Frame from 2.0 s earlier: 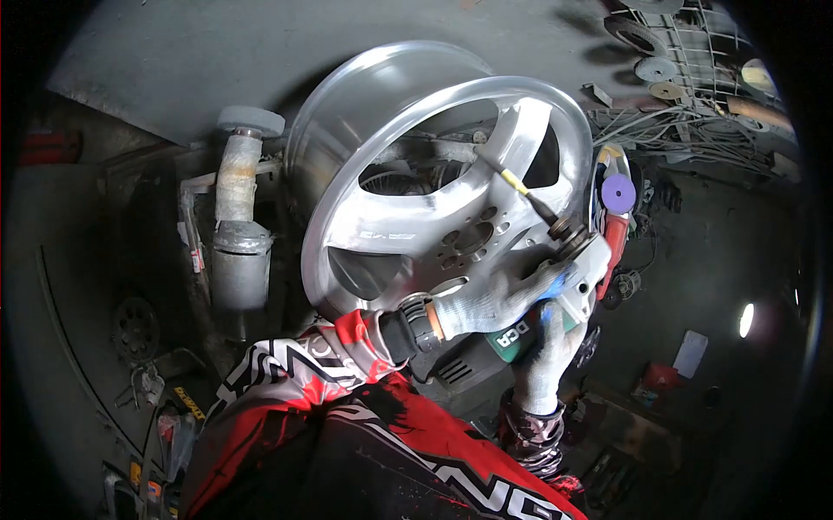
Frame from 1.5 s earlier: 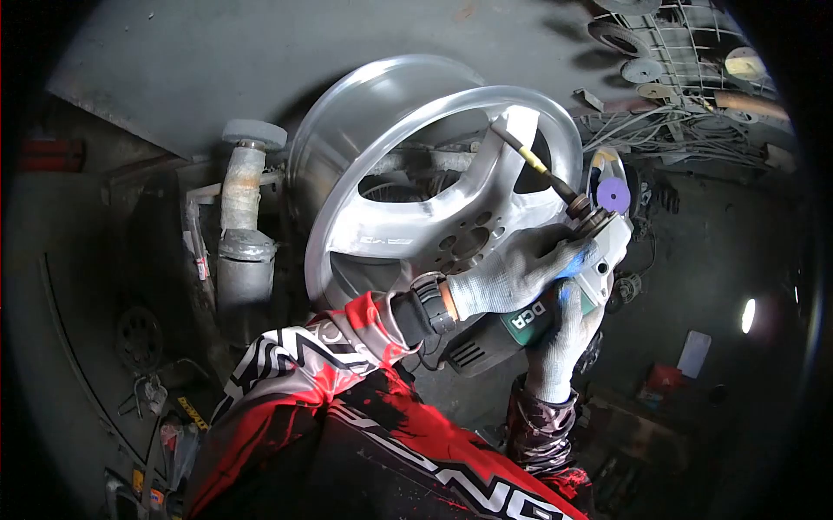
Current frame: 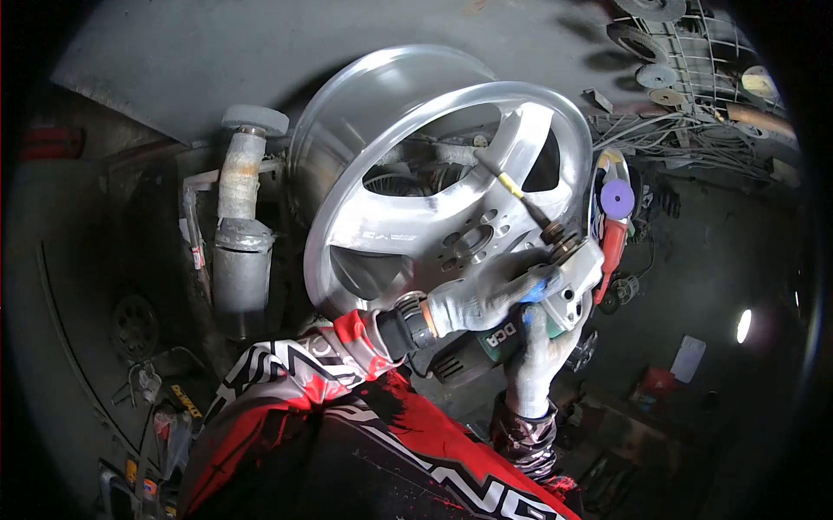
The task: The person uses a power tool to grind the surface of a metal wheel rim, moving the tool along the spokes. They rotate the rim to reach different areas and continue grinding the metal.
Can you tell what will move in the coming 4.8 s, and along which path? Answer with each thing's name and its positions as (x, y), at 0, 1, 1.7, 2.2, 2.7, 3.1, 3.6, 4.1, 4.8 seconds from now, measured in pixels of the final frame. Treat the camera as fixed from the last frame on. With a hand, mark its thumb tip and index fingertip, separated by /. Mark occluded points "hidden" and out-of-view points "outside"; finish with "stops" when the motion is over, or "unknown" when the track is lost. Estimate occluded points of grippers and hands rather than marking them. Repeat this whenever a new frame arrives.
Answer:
left hand: (542, 278)/(553, 253) (546, 291)/(560, 272) (557, 286)/(563, 261) (601, 260)/(588, 247) (583, 274)/(579, 253) (564, 289)/(548, 264) (582, 261)/(558, 243) (524, 295)/(532, 274) (504, 307)/(522, 287)
right hand: (523, 306)/(579, 274) (543, 311)/(573, 277) (544, 311)/(578, 271) (593, 278)/(585, 246) (575, 297)/(580, 259) (555, 305)/(549, 268) (577, 278)/(564, 244) (530, 303)/(518, 274) (523, 310)/(499, 280)

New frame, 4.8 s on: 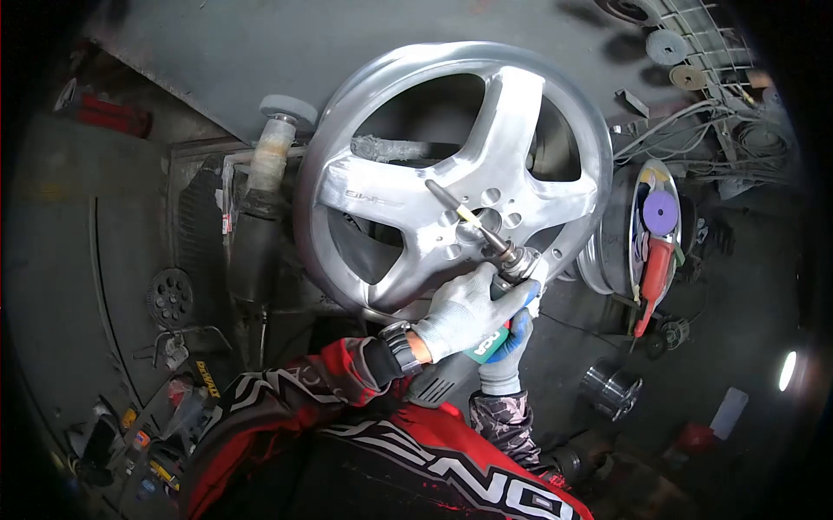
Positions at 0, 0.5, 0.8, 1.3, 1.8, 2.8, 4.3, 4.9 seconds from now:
left hand: (507, 306)/(529, 283) (502, 300)/(515, 279) (536, 288)/(513, 267) (520, 290)/(510, 271) (509, 306)/(514, 282) (515, 304)/(540, 282) (532, 296)/(534, 282) (500, 298)/(520, 272)
right hand: (529, 311)/(507, 278) (523, 307)/(506, 276) (534, 301)/(521, 268) (527, 302)/(513, 270) (521, 304)/(503, 273) (529, 309)/(526, 280) (516, 317)/(540, 288) (488, 323)/(548, 294)

